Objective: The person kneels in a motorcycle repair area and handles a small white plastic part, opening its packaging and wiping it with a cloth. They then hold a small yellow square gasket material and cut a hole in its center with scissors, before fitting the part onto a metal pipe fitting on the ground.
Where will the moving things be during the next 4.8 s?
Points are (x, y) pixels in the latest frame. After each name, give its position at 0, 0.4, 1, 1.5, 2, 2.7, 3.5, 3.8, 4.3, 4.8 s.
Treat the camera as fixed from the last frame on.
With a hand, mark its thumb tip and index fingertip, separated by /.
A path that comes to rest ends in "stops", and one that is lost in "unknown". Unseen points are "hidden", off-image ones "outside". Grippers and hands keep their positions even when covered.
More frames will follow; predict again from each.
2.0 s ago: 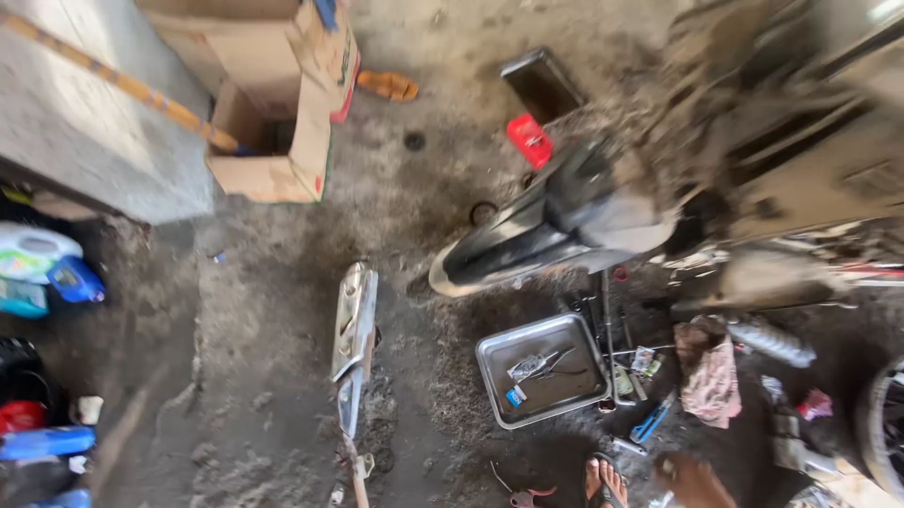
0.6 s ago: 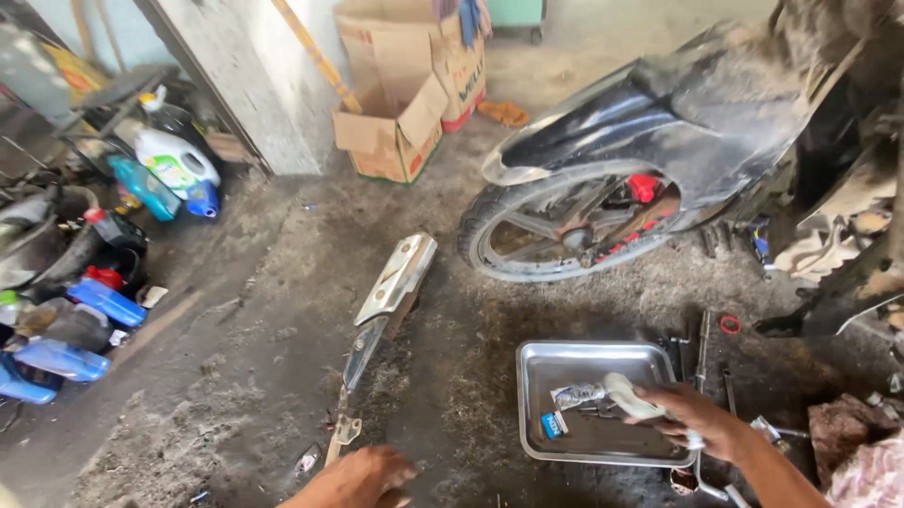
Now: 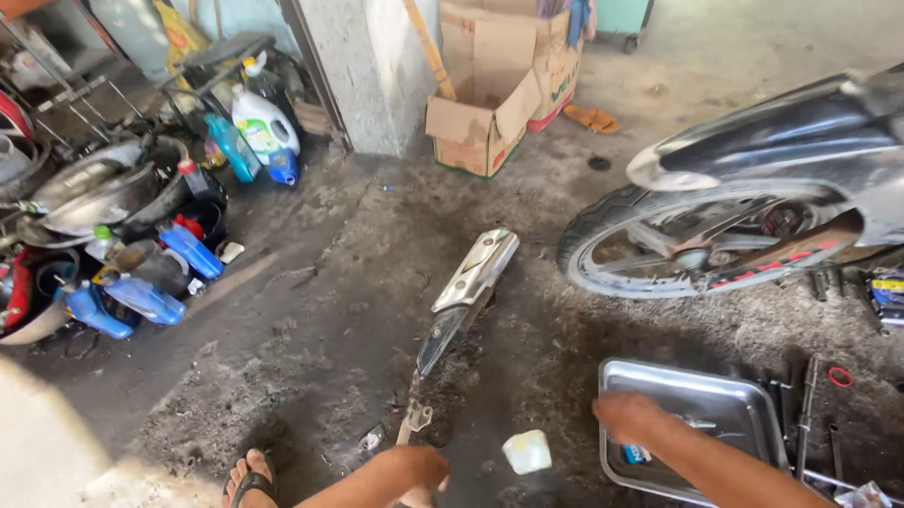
yellowish square plastic blister pack: (527, 452) (435, 467) (380, 416) (387, 428) (382, 419) (550, 378) (584, 409) (586, 415) (567, 406) (581, 413)
small white tube of dark adhesive: (595, 461) (505, 446) (457, 475) (473, 446) (473, 417) (598, 392) (626, 401) (621, 395) (622, 408) (643, 416)
left hand: (452, 495)/(455, 473) (442, 475)/(448, 454) (433, 461)/(435, 447) (378, 438)/(383, 405) (379, 417)/(378, 401) (507, 364)/(511, 356) (547, 421)/(549, 370) (562, 437)/(553, 371) (538, 428)/(540, 433) (547, 456)/(542, 451)
right hand: (610, 428)/(607, 417) (483, 452)/(502, 423) (454, 483)/(456, 461) (459, 440)/(463, 435) (457, 412)/(457, 415) (562, 380)/(561, 369) (592, 390)/(587, 374) (590, 381)/(584, 374) (593, 400)/(577, 368) (602, 404)/(596, 379)

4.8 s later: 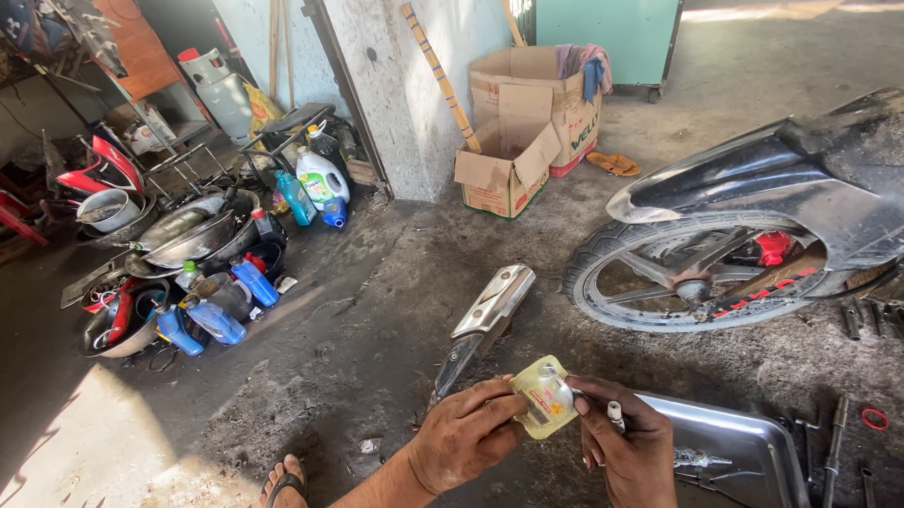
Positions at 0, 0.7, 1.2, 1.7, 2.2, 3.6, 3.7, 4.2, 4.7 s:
yellowish square plastic blister pack: (544, 397) (537, 413) (509, 394) (518, 415) (513, 417) (539, 399) (534, 404) stops
small white tube of dark adhesive: (616, 416) (580, 417) (556, 417) (551, 424) (540, 430) (562, 438) (547, 437) (565, 424) (574, 421)
left hand: (521, 439)/(514, 432) (530, 430)/(525, 381) (507, 406)/(497, 379) (509, 402)/(497, 394) (511, 397)/(503, 386) (521, 395)/(514, 383) (516, 399)/(507, 370) (514, 399)/(509, 381) (505, 408)/(516, 394)
right hand: (580, 404)/(575, 383) (524, 413)/(520, 405) (532, 401)/(522, 406) (523, 411)/(518, 408) (521, 412)/(518, 413) (546, 408)/(548, 404) (533, 411)/(538, 400) (543, 402)/(535, 399) (542, 411)/(539, 397)

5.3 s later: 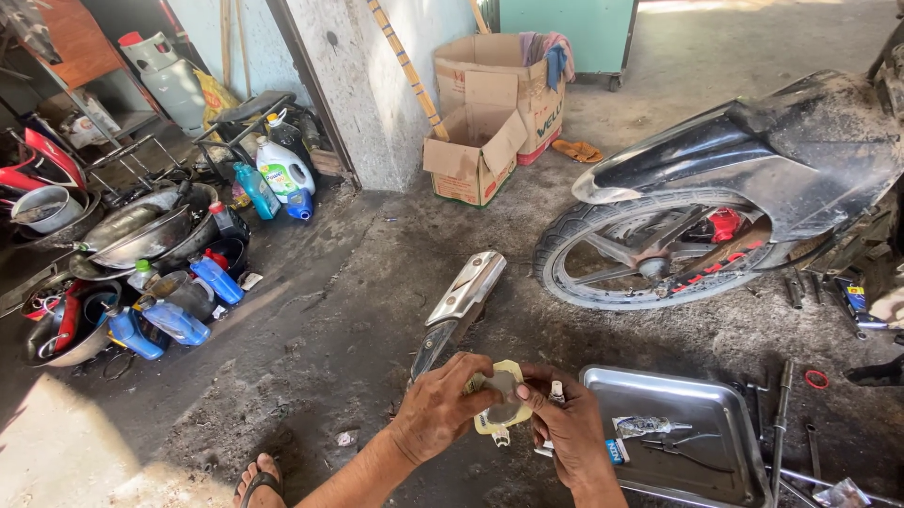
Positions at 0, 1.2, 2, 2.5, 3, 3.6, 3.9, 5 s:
yellowish square plastic blister pack: (501, 397) (531, 463) stops
small white tube of dark adhesive: (557, 394) (558, 456) (507, 416) (511, 416) (522, 410) (550, 458) (548, 463) (548, 466)
left hand: (484, 405)/(498, 397) (472, 415)/(493, 387) (491, 395)/(489, 388) (494, 410)/(491, 399) (490, 373)/(472, 407) (483, 378)/(458, 399) (496, 393)/(471, 409) (495, 396)/(469, 412)
right hand: (521, 389)/(520, 374) (543, 453)/(560, 443) (498, 403)/(496, 398) (505, 411)/(499, 415) (505, 412)/(503, 407) (543, 455)/(549, 452) (544, 461)/(550, 457) (545, 462)/(550, 461)

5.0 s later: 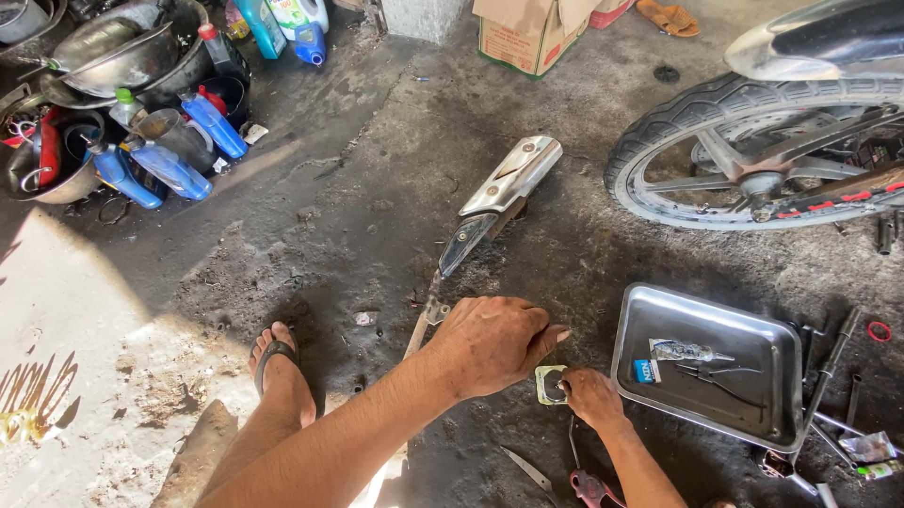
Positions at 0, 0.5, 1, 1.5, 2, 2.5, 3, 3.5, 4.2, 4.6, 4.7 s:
small white tube of dark adhesive: (565, 388) (565, 386) (564, 386) (563, 387) (565, 388) (566, 387) (575, 387) (565, 322) (556, 348) (569, 370) (561, 359)
left hand: (565, 336)/(523, 347) (563, 333)/(524, 344) (559, 332)/(518, 345) (559, 333)/(522, 342) (559, 331)/(521, 341) (557, 330)/(520, 339) (548, 329)/(517, 333) (526, 330)/(533, 315) (525, 340)/(531, 329) (530, 350)/(546, 342) (541, 353)/(555, 337)
right hand: (563, 384)/(568, 383) (563, 385)/(568, 384) (564, 383)/(567, 381) (563, 385)/(568, 383) (565, 385)/(569, 380) (564, 388)/(568, 383) (574, 388)/(577, 382) (565, 327)/(562, 317) (541, 343)/(540, 330) (553, 336)/(538, 341) (555, 336)/(541, 342)

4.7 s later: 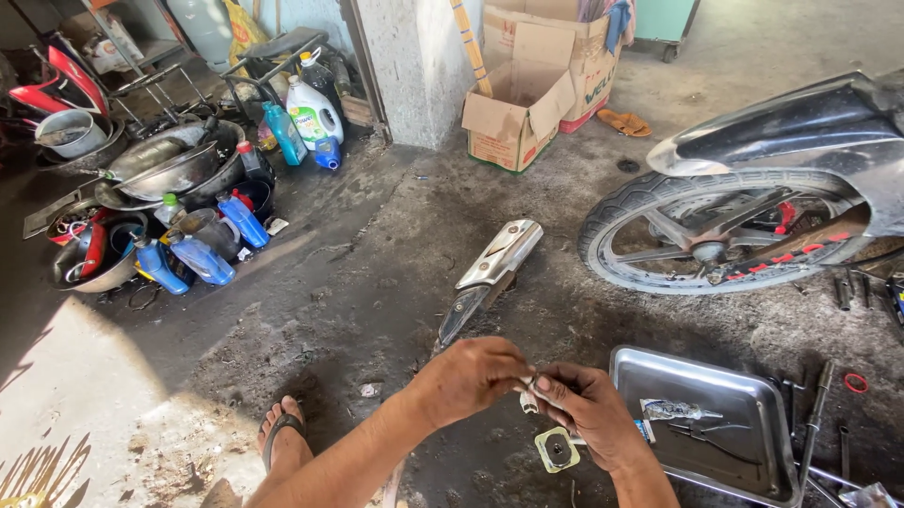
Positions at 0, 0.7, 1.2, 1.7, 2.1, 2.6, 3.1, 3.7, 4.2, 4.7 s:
small white tube of dark adhesive: (538, 389) (554, 382) (723, 433) stops
small white and red adhesive tube: hidden (571, 437) (595, 420) (534, 358) (536, 381) (532, 387) (536, 396) (531, 383) (531, 380) (549, 396)
left hand: (525, 390)/(536, 375) (521, 401)/(544, 357) (529, 413)/(529, 397) (534, 382)/(523, 382) (522, 369)/(520, 359) (530, 374)/(513, 368) (535, 383)/(517, 378) (532, 350)/(508, 380) (463, 385)/(450, 391) (467, 407)/(453, 390)
right hand: (539, 380)/(529, 387) (565, 368)/(552, 379) (623, 385)/(602, 373) (542, 358)/(535, 344) (534, 381)/(520, 376) (535, 384)/(520, 381) (538, 387)/(525, 387) (527, 382)/(528, 370) (533, 389)/(527, 375) (562, 400)/(559, 383)

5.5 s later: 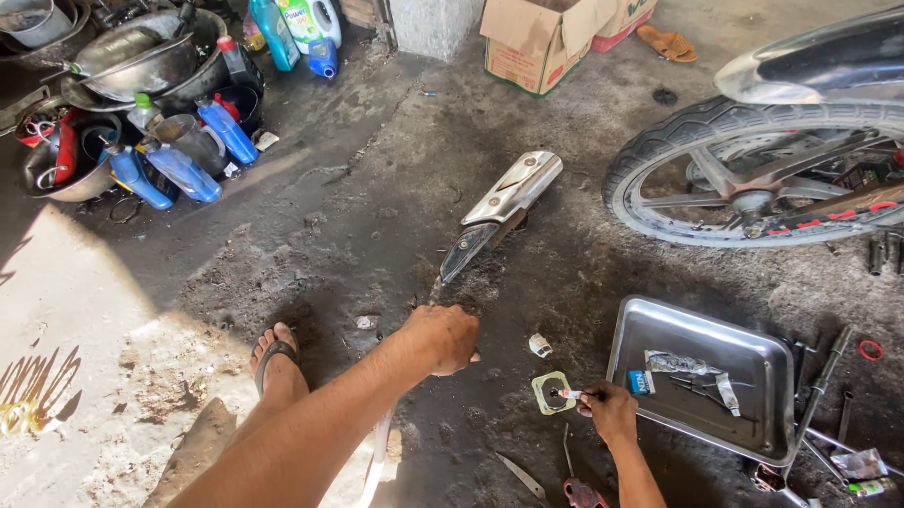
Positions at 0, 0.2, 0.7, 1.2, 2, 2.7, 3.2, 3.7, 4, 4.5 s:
left hand: (478, 362)/(461, 350) (478, 360)/(461, 348) (478, 362)/(460, 353) (477, 363)/(459, 352) (474, 364)/(453, 357) (471, 364)/(452, 356) (471, 365)/(453, 357) (472, 364)/(452, 358) (473, 365)/(452, 357) (463, 351)/(456, 349)
right hand: (585, 394)/(583, 392) (585, 395)/(584, 392) (578, 395)/(579, 386) (574, 399)/(573, 391) (576, 396)/(576, 389) (563, 394)/(572, 392) (564, 393)/(573, 391) (565, 396)/(574, 392) (568, 396)/(575, 393) (573, 389)/(577, 385)

